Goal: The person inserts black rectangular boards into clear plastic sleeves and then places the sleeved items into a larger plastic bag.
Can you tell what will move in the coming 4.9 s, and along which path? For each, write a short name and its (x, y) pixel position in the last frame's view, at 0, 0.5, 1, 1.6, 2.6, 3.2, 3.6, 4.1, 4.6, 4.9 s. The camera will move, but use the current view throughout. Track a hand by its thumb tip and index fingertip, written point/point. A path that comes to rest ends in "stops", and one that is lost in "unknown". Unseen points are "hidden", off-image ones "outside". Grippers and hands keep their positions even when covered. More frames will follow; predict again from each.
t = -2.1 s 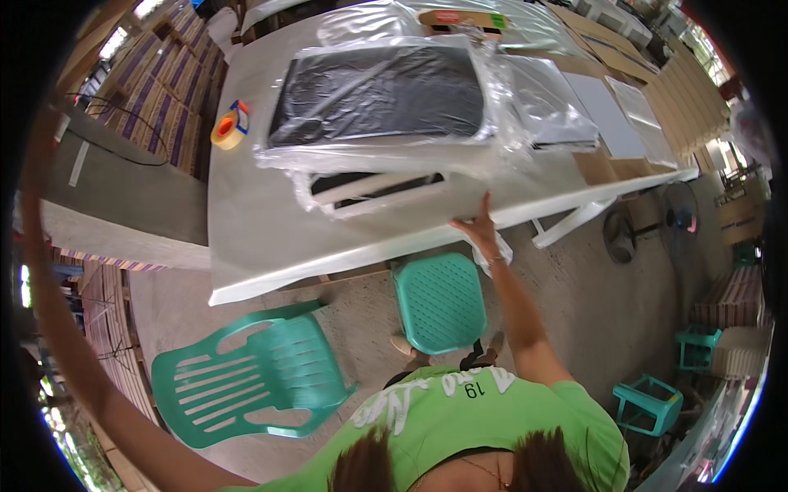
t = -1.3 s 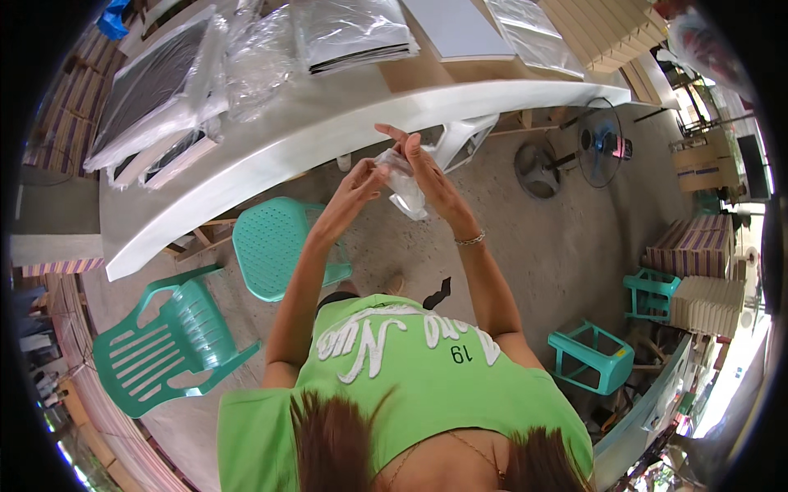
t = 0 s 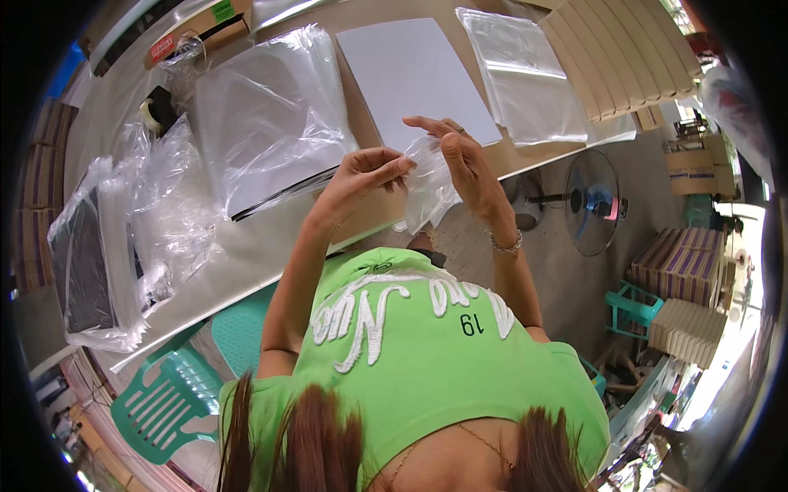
clear plastic sleeve: (427, 187) (495, 134) (485, 138) (438, 122) (419, 137) (434, 150) (447, 166) (458, 164) (523, 108) (579, 134)
black and white rectangular board: (412, 80) (412, 80) (412, 80) (412, 80) (412, 80) (412, 80) (418, 92) (422, 89) (475, 83) (524, 136)
left hand: (405, 161)/(411, 167) (460, 113)/(463, 116) (452, 106)/(450, 108) (338, 93)/(323, 94) (340, 108)/(359, 102) (372, 175)/(372, 164) (380, 191)/(384, 149) (387, 190)/(384, 147) (425, 88)/(422, 72) (478, 95)/(451, 87)
right hand: (449, 135)/(416, 125) (508, 83)/(467, 79) (460, 106)/(448, 92) (466, 65)/(461, 67) (502, 141)/(473, 141) (503, 142)/(496, 134) (507, 150)/(501, 118) (522, 144)/(505, 118) (608, 95)/(608, 74) (648, 112)/(650, 90)

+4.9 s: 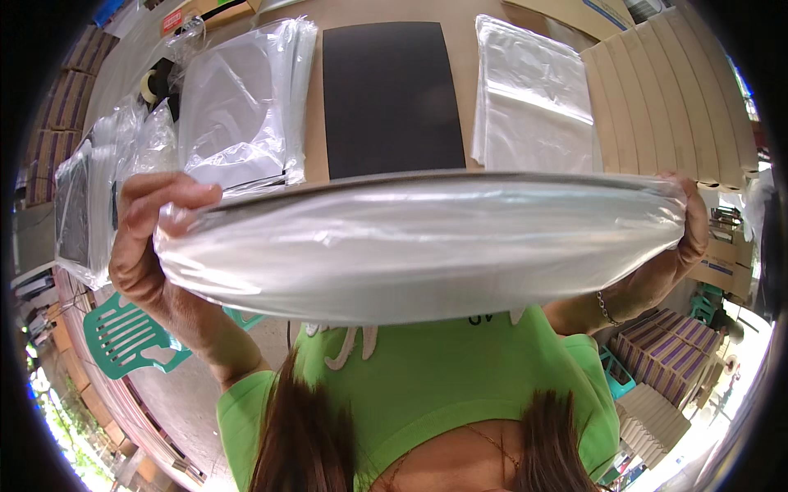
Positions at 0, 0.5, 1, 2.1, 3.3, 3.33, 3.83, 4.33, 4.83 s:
clear plastic sleeve: (421, 246) (453, 245) (414, 265) (420, 281) (417, 291) (417, 291) (413, 287) (406, 288) (361, 105)
black and white rectangular board: (421, 203) (521, 174) (387, 239) (416, 277) (419, 286) (419, 287) (415, 283) (409, 284) (361, 103)
left hand: (201, 210)/(204, 186) (203, 279)/(202, 213) (305, 223)/(315, 199) (336, 217)/(338, 221) (323, 201)/(323, 195) (323, 202)/(324, 196) (328, 207)/(330, 200) (330, 205)/(328, 192) (309, 198)/(303, 181)
right hand: (655, 211)/(670, 180) (636, 248)/(637, 185) (562, 227)/(548, 194) (484, 197)/(477, 184) (475, 199)/(472, 185) (475, 201)/(471, 188) (478, 198)/(473, 183) (476, 204)/(474, 192) (460, 189)/(458, 181)

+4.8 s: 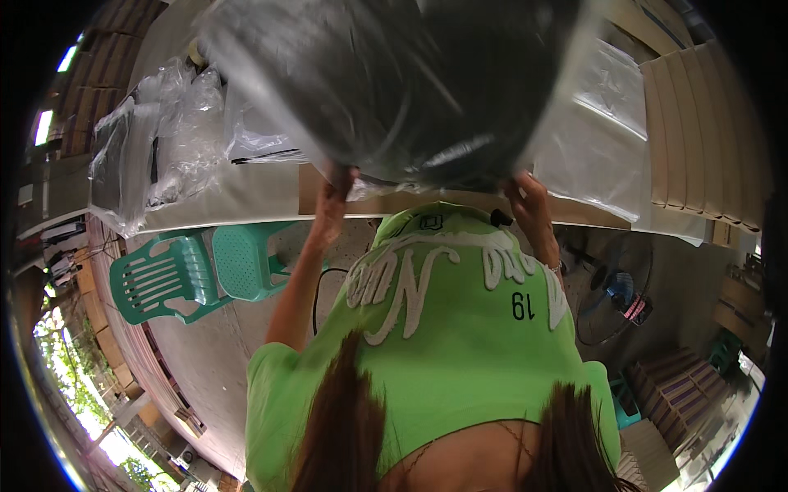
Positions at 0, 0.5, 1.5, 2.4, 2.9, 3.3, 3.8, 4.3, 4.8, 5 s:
clear plastic sleeve: (412, 86) (274, 69) (297, 73) stops
black and white rectangular board: (412, 84) (272, 69) (295, 73) stops
clear plastic sleeve: (597, 129) (597, 129) (597, 118) (599, 119) (607, 122) (603, 113) (611, 91) (673, 69) (563, 95) (530, 91)
left hand: (351, 173)/(347, 155) (220, 113)/(224, 101) (320, 62)/(298, 47) (561, 140)/(555, 123) (584, 128)/(576, 123) (572, 103)/(563, 106) (605, 87)/(595, 97) (468, 26)/(477, 35) (458, 33)/(473, 34) (360, 47)/(380, 43)
right hand: (506, 184)/(504, 176) (526, 178)/(520, 169) (571, 121)/(574, 122) (591, 114)/(585, 126) (612, 113)/(602, 121) (626, 94)/(620, 104) (650, 52)/(639, 52) unknown

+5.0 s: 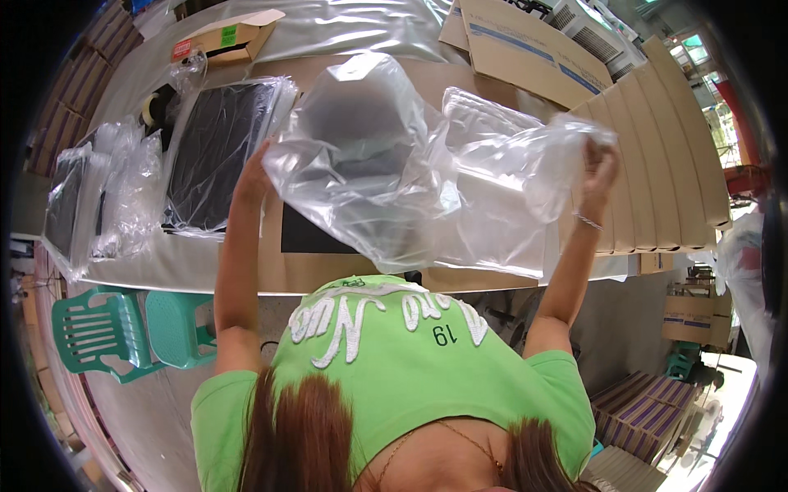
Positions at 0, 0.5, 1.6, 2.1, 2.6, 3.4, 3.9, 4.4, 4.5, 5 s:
clear plastic sleeve: (412, 172) (352, 227) (417, 194) (431, 223) (409, 244) (395, 246) (393, 245) (392, 242) (392, 242) (404, 194)
left hand: (271, 137)/(289, 132) (299, 132)/(332, 168) (281, 180)/(305, 173) (343, 208)/(352, 212) (376, 209)/(375, 211) (370, 207)/(364, 202) (374, 204)/(366, 201) (366, 201)/(387, 193) (363, 197)/(388, 191) (322, 146)/(306, 142)
right hand: (609, 145)/(601, 137) (506, 184)/(516, 172) (531, 138)/(514, 150) (531, 191)/(521, 194) (418, 198)/(417, 169) (398, 195)/(402, 182) (386, 207)/(390, 195) (375, 206)/(378, 198) (374, 210)/(379, 202) (459, 162)/(456, 155)

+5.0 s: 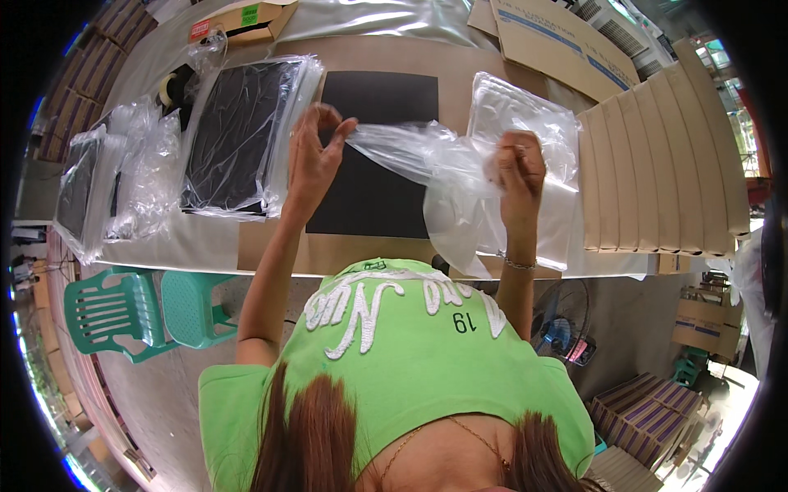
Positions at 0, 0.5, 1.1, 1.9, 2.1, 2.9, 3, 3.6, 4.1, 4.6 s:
clear plastic sleeve: (443, 178) (440, 197) (415, 171) (382, 197) (374, 213) (370, 236) (371, 246) (372, 252) (372, 249) (385, 241)
black and white rectangular board: (373, 153) (373, 153) (373, 153) (373, 153) (373, 153) (373, 153) (373, 153) (371, 161) (367, 160) (380, 183)
left hand: (358, 124)/(340, 120) (379, 116)/(392, 129) (325, 109)/(358, 99) (238, 177)/(282, 162) (246, 205)/(287, 176) (300, 242)/(309, 226) (306, 245)/(300, 238) (296, 263)/(303, 218) (291, 259)/(302, 215) (254, 220)/(253, 209)
right hand: (501, 149)/(498, 143) (506, 189)/(483, 196) (515, 204)/(480, 202) (528, 212)/(481, 207) (494, 231)/(456, 197) (453, 242)/(453, 215) (444, 249)/(446, 227) (445, 248)/(442, 217) (457, 246)/(446, 220) (569, 221)/(576, 200)

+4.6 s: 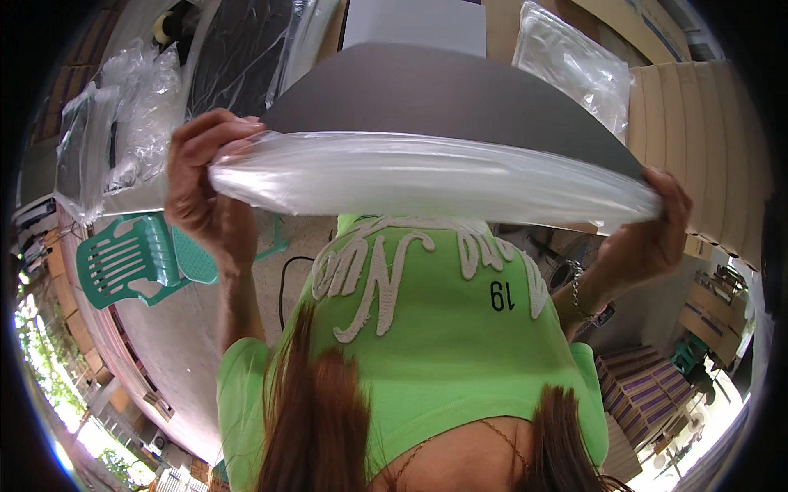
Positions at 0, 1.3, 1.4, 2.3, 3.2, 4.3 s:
clear plastic sleeve: (431, 176) (409, 169) (421, 130) (444, 217) (421, 280) (422, 279)
black and white rectangular board: (431, 98) (405, 90) (420, 82) (443, 215) (419, 282) (425, 279)
left hand: (253, 148)/(251, 135) (137, 186)/(122, 113) (174, 130)/(162, 81) (191, 235)/(221, 120) (317, 152)/(328, 141) (338, 178)/(336, 171)
right hand: (638, 186)/(652, 166) (698, 215)/(713, 195) (681, 188)/(697, 165) (671, 246)/(684, 197) (533, 188)/(524, 175) (492, 171)/(493, 162)

